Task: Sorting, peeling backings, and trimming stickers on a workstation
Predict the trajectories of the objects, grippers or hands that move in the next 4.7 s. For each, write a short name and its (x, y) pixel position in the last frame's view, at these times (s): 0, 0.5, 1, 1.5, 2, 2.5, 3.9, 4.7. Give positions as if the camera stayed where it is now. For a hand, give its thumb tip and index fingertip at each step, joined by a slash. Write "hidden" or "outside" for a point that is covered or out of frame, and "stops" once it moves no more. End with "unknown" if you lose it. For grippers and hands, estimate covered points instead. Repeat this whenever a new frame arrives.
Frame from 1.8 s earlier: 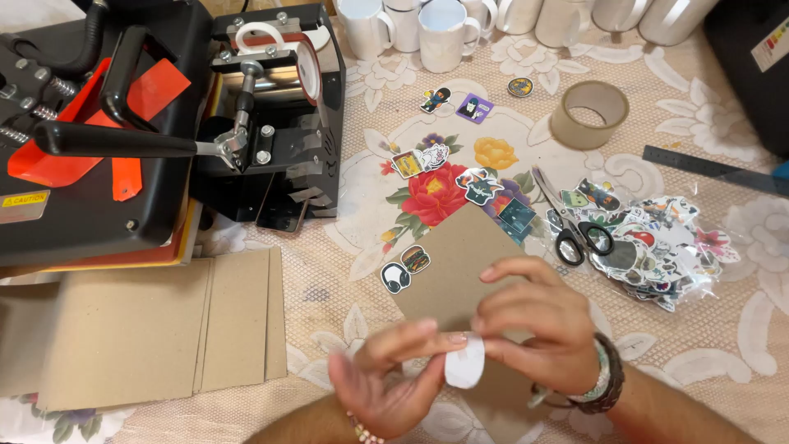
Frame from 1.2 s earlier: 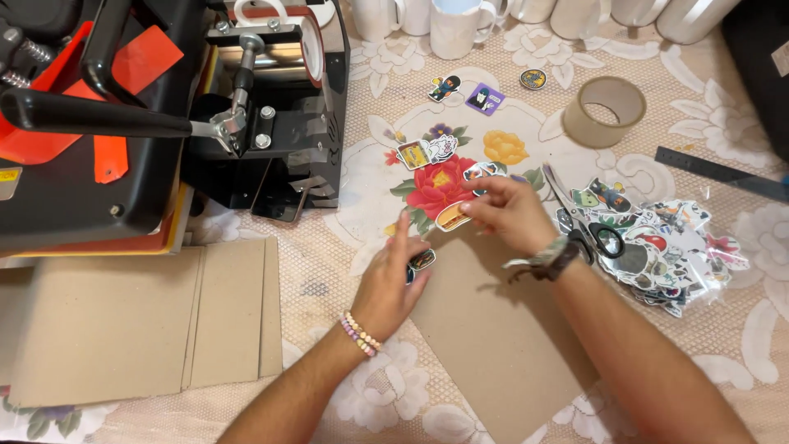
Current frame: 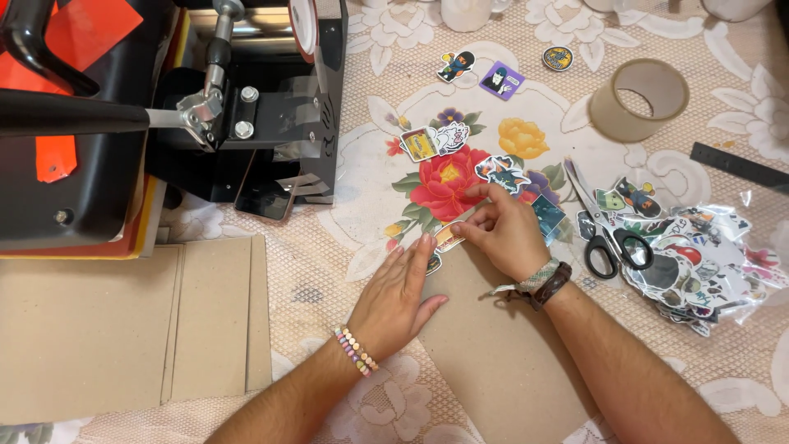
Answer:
hot dog sticker: (450, 234) (433, 276) (411, 262) (434, 229) (451, 234) stops
left hand: (444, 297)/(427, 235) (429, 281)/(399, 223) (413, 267)/(384, 224) (416, 269)/(387, 220) (437, 285)/(420, 226) (460, 313)/(430, 233) (397, 257)/(398, 240) (457, 335)/(471, 314)
right hand: (460, 229)/(466, 197) (435, 270)/(439, 233) (421, 275)/(429, 260) (453, 225)/(453, 216) (461, 227)/(462, 200) (464, 228)/(465, 204) (572, 202)/(582, 184) (506, 355)/(477, 326)

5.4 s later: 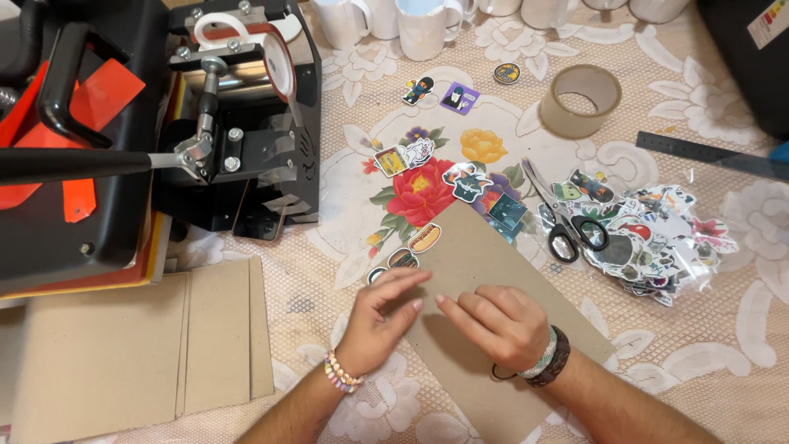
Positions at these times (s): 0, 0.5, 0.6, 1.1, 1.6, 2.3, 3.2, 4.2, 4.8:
yellow rectangular sticker: (391, 162) (391, 162) (391, 162) (391, 162) (398, 155) (433, 243) (440, 255) (481, 219) (469, 195)
small clear tape piece: (435, 296) (439, 291) (438, 288) (438, 287) (448, 266) (447, 256) (446, 256) hidden hidden
left hand: (421, 302)/(430, 274) (427, 304)/(438, 287) (426, 303)/(437, 284) (408, 255)/(394, 208) (389, 171)/(392, 160) (416, 252)/(418, 230) (426, 258)/(424, 238) (445, 272)/(440, 244) (447, 266)/(428, 223)
right hand: (463, 315)/(443, 299) (454, 303)/(449, 294) (448, 304)/(448, 294) (454, 295)/(446, 286) (459, 280)/(452, 267) (446, 290)/(446, 262) (446, 290)/(445, 260) (488, 232)/(490, 230) (480, 202)/(479, 209)

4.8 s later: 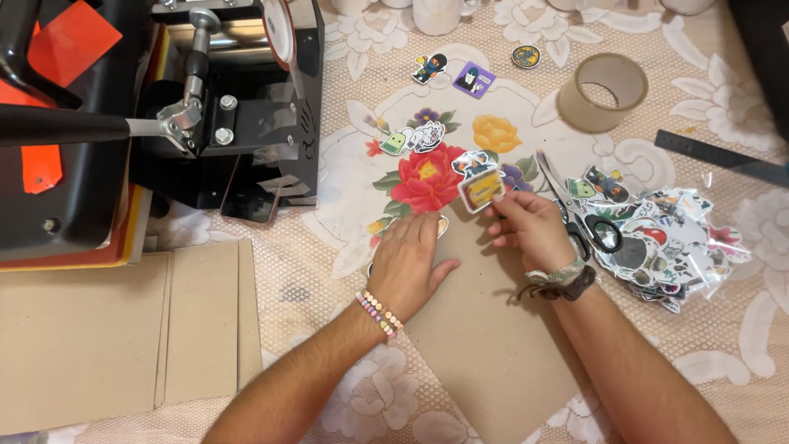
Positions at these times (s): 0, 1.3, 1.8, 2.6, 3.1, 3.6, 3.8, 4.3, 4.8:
yellow rectangular sticker: (482, 189) (464, 207) (465, 208) (468, 207) (465, 209) (462, 214) (468, 208) stops
dark teal character sticker: (477, 166) (477, 166) (477, 166) (477, 166) (477, 166) (477, 166) (477, 166) (500, 148) (508, 145)
left hand: (454, 263)/(437, 216) (457, 259)/(461, 224) (457, 260)/(462, 226) (456, 261)/(463, 229) (456, 260)/(464, 228) (457, 263)/(463, 231) (456, 264)/(459, 223) (482, 289)/(478, 221) (486, 279)/(484, 213)
right hand: (493, 197)/(491, 204) (478, 214)/(478, 226) (477, 215)/(479, 227) (474, 234)/(462, 214) (483, 225)/(477, 205) (479, 223)/(469, 206) (485, 192)/(498, 151) (499, 148)/(511, 134) (630, 180)/(640, 164)

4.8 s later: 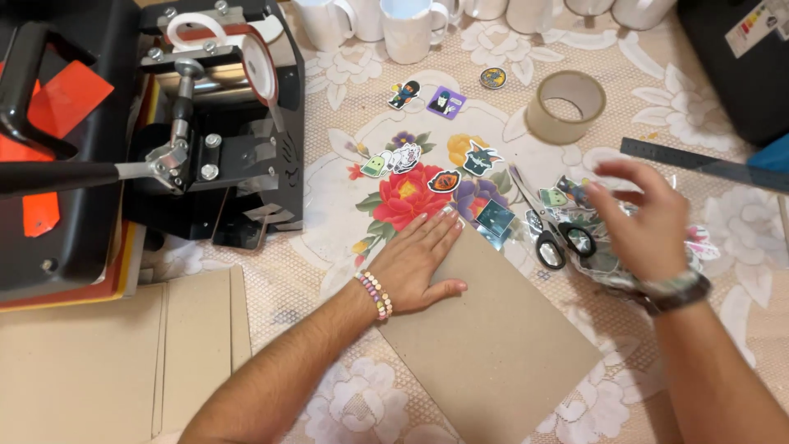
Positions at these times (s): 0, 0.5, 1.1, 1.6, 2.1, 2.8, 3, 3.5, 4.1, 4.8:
clear tape strip: hidden hidden (254, 224) (264, 226) (466, 282) (485, 263) (480, 266) (479, 265) (514, 293) (525, 317)
left hand: (466, 287)/(461, 225) (461, 274)/(458, 231) (274, 228)/(252, 207) (274, 237)/(271, 238) (430, 288)/(425, 292) (461, 270)/(457, 269) (456, 269)/(452, 267) (452, 270)/(449, 267) (451, 338)/(456, 342) (452, 372)/(459, 368)
right hand: (590, 186)/(598, 170) (538, 255)/(538, 249) (561, 250)/(560, 248) (565, 247)/(564, 244) (519, 285)/(521, 256) (508, 259)/(511, 247) (507, 259)/(536, 217) (507, 261)/(511, 258) (531, 289)/(527, 289) (543, 307)/(536, 313)

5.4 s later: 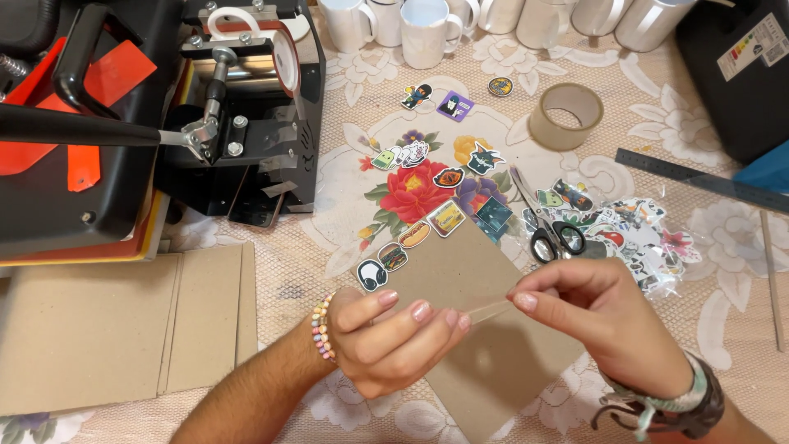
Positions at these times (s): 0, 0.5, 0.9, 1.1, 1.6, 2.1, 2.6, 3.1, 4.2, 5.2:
black-handled scissors: (541, 221) (541, 221) (541, 221) (541, 221) (541, 221) (541, 221) (541, 221) (541, 221) (540, 229) (469, 316)
clear tape strip: (488, 310) (486, 308) (490, 311) (492, 313) (497, 311) (515, 322) (508, 304) (500, 300) (389, 257) (459, 273)
left hand: (457, 336)/(464, 327) (466, 311)/(452, 232) (468, 314)/(468, 259) (471, 311)/(475, 275) (474, 304)/(477, 284) (505, 331)/(508, 315) (502, 318)/(501, 301) (488, 305)/(492, 293) (370, 270)/(374, 255) (439, 284)/(446, 271)
right hand: (519, 301)/(514, 304) (504, 342)/(512, 307) (513, 313)/(511, 307) (517, 321)/(517, 310) (527, 316)/(526, 318) (524, 330)/(530, 314) (530, 317)/(518, 302) (574, 306)/(511, 304) (530, 271)/(537, 226) (434, 347)/(461, 341)

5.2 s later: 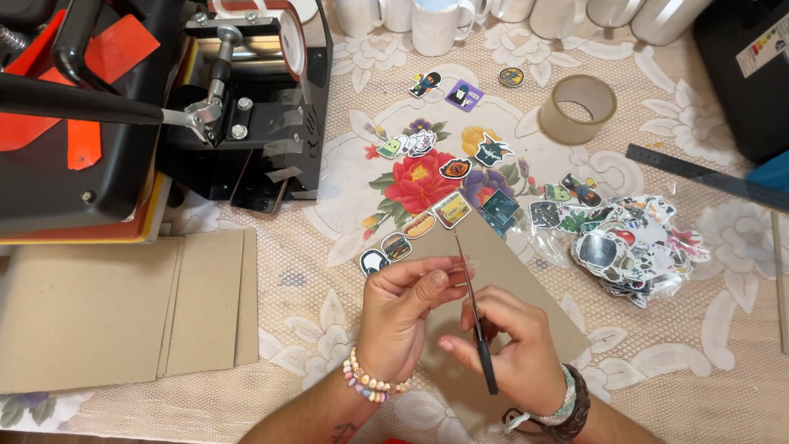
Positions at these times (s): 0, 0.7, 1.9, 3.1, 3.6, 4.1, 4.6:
purple square sticker: (465, 95) (465, 95) (465, 95) (403, 288) (393, 289) (393, 288) (421, 190)
black-handled scissors: (475, 311) (468, 293) (548, 224) stops
clear tape strip: (466, 266) (440, 253) hidden hidden hidden hidden hidden
left hand: (445, 277)/(452, 264) (444, 270)/(435, 247) (356, 247)/(341, 220) (335, 253)/(313, 218) (327, 249)/(306, 209) (329, 248)/(313, 207) (333, 247)/(316, 209)
right hand: (438, 341)/(466, 335) (486, 293)/(482, 297) (525, 169)/(521, 164) (407, 287)/(405, 243) (399, 289)/(392, 237) (397, 287)/(395, 257) (433, 187)/(435, 166)

